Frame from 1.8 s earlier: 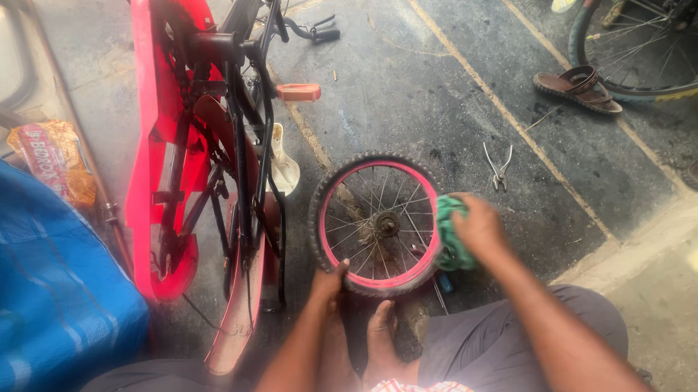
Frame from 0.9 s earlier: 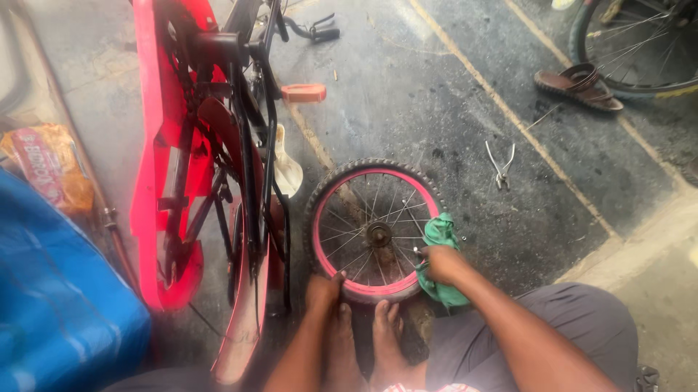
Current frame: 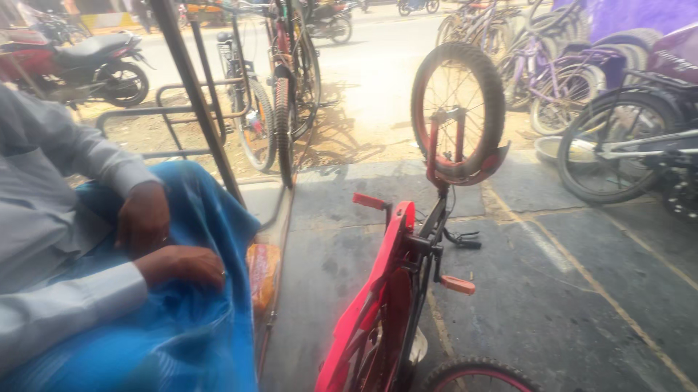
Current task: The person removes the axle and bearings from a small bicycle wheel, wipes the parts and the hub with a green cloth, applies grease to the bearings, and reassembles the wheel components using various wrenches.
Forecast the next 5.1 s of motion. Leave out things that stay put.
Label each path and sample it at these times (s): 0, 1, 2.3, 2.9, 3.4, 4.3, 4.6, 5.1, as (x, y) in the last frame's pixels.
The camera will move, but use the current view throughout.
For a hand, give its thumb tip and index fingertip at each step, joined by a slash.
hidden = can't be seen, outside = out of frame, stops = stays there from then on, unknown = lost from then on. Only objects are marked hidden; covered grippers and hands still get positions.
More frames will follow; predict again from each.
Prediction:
small bicycle wheel with pink rim: (478, 380) outside outside stops
left hand: (211, 283)/(217, 288) outside outside outside outside outside outside outside
right hand: (473, 386)/(467, 366) outside outside outside outside outside outside outside

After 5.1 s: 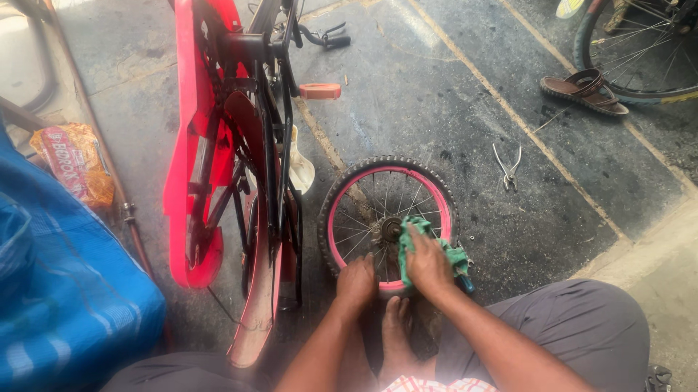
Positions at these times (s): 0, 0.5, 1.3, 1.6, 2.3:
green cloth: (431, 253) (405, 267) (404, 251) (401, 242) (466, 241)
left hand: (369, 271)/(368, 258) (366, 278)/(366, 258) (368, 282)/(366, 259) (367, 281)/(366, 259) (397, 254)/(396, 256)
right hand: (408, 253)/(414, 225) (408, 258)/(415, 236) (387, 240)/(384, 224) (387, 259)/(380, 250) (484, 198)/(490, 192)

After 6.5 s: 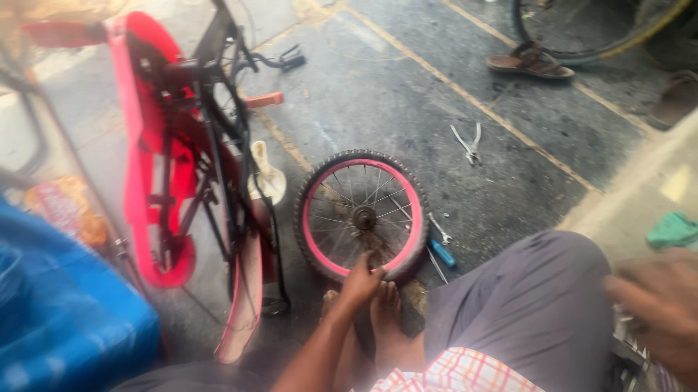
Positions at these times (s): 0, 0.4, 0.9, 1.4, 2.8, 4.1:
small bicycle wheel with pink rim: (362, 218) (346, 225) (345, 219) (352, 215) (355, 229) (347, 223)
long freewheel wrench with flat head: hidden (355, 260) (341, 269) (347, 252) (350, 260) (342, 258)
left hand: (384, 262)/(368, 245) (353, 248)/(362, 252) (337, 273)/(333, 268) (341, 260)/(334, 255) (349, 261)/(349, 261) (347, 256)/(348, 258)

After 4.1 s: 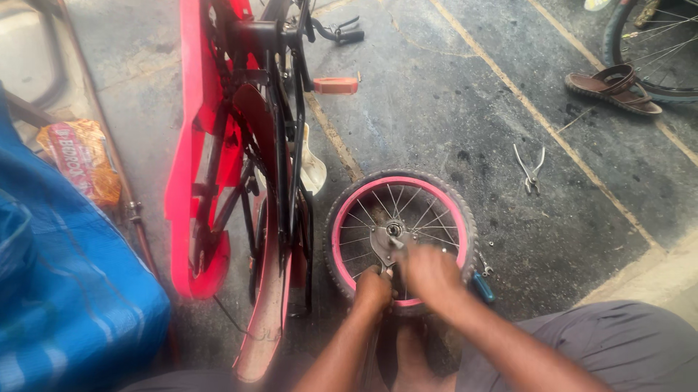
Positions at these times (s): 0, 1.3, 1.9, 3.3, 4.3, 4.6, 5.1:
small bicycle wheel with pink rim: (400, 240) (392, 250) (393, 247) (395, 248) (435, 225) (428, 221) (430, 230)
long freewheel wrench with flat head: (383, 272) (386, 278) (381, 278) (381, 277) (437, 281) (424, 273) (421, 284)
left hand: (389, 271)/(388, 273) (392, 273)/(395, 280) (388, 270)/(392, 279) (388, 275)/(389, 282) (396, 259)/(369, 241) (407, 271)/(378, 248) (428, 274)/(390, 251)
right hand: (394, 253)/(406, 250) (387, 221)/(389, 213) (395, 270)/(391, 256) (392, 242)/(395, 233) (472, 243)/(481, 228) (457, 244)/(463, 228) (453, 246)/(459, 228)

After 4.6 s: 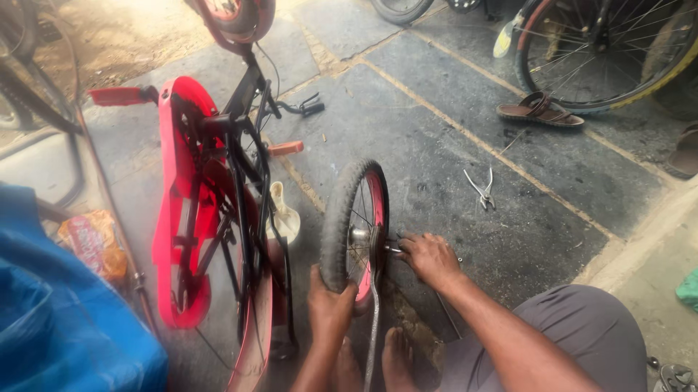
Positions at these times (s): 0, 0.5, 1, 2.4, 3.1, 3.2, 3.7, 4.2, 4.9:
small bicycle wheel with pink rim: (356, 235) (359, 241) (367, 214) (342, 226) (350, 222) (341, 217) (361, 216) (337, 212) (369, 207)
long freewheel wrench with flat head: (376, 285) (378, 296) (388, 336) hidden (389, 259) (381, 253) (385, 277) (357, 256) (394, 255)
left hand: (351, 281)/(327, 267) (367, 281)/(341, 269) (380, 264)/(366, 260) (356, 248)/(332, 232) (366, 210)/(348, 212) (359, 207)/(339, 212) (351, 221)/(345, 229) (351, 219)/(342, 229) (366, 206)/(359, 219)
right hand: (399, 255)/(403, 241) (398, 258)/(401, 242) (321, 313)/(342, 237) unknown

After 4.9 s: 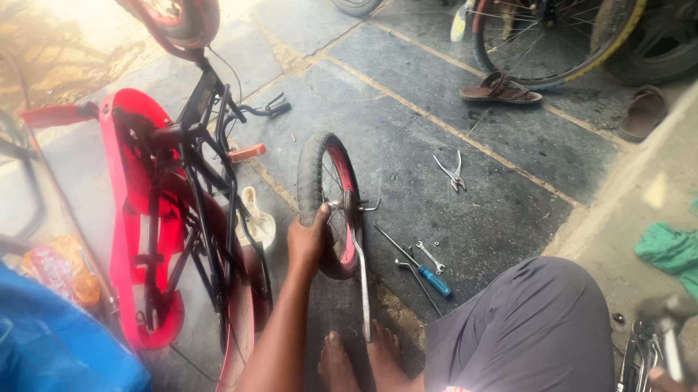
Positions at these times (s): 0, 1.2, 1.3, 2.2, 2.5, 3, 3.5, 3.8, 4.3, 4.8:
small bicycle wheel with pink rim: (329, 205) (338, 179) (346, 194) (319, 188) (324, 181) (322, 181) (318, 177) (318, 175) (324, 209) (340, 199)
long freewheel wrench with flat head: (359, 250) (356, 231) (364, 235) (348, 243) (342, 236) (346, 230) (345, 222) (346, 220) (354, 264) (374, 247)
metal-handled hammer: (670, 343) (386, 249) (375, 297) (401, 322) (382, 274) (413, 271) (400, 252) (441, 222) (457, 240) (457, 240)
left hand: (325, 204)/(321, 218) (344, 158)/(337, 178) (351, 160)/(338, 179) (321, 149)/(313, 177) (321, 150)/(318, 180) (316, 147)/(312, 176) (312, 146)/(311, 176) (312, 148)/(311, 175) (315, 154)/(307, 171) (365, 254)/(335, 240)
right hand: (666, 336)/(671, 322) (409, 261)/(409, 261) (380, 300)/(387, 289) (410, 315)/(417, 307) (400, 283)/(409, 274) (405, 277)/(414, 267) (403, 259)/(405, 253) (439, 230)/(447, 225) (371, 273)/(383, 274) (376, 258)/(383, 262)

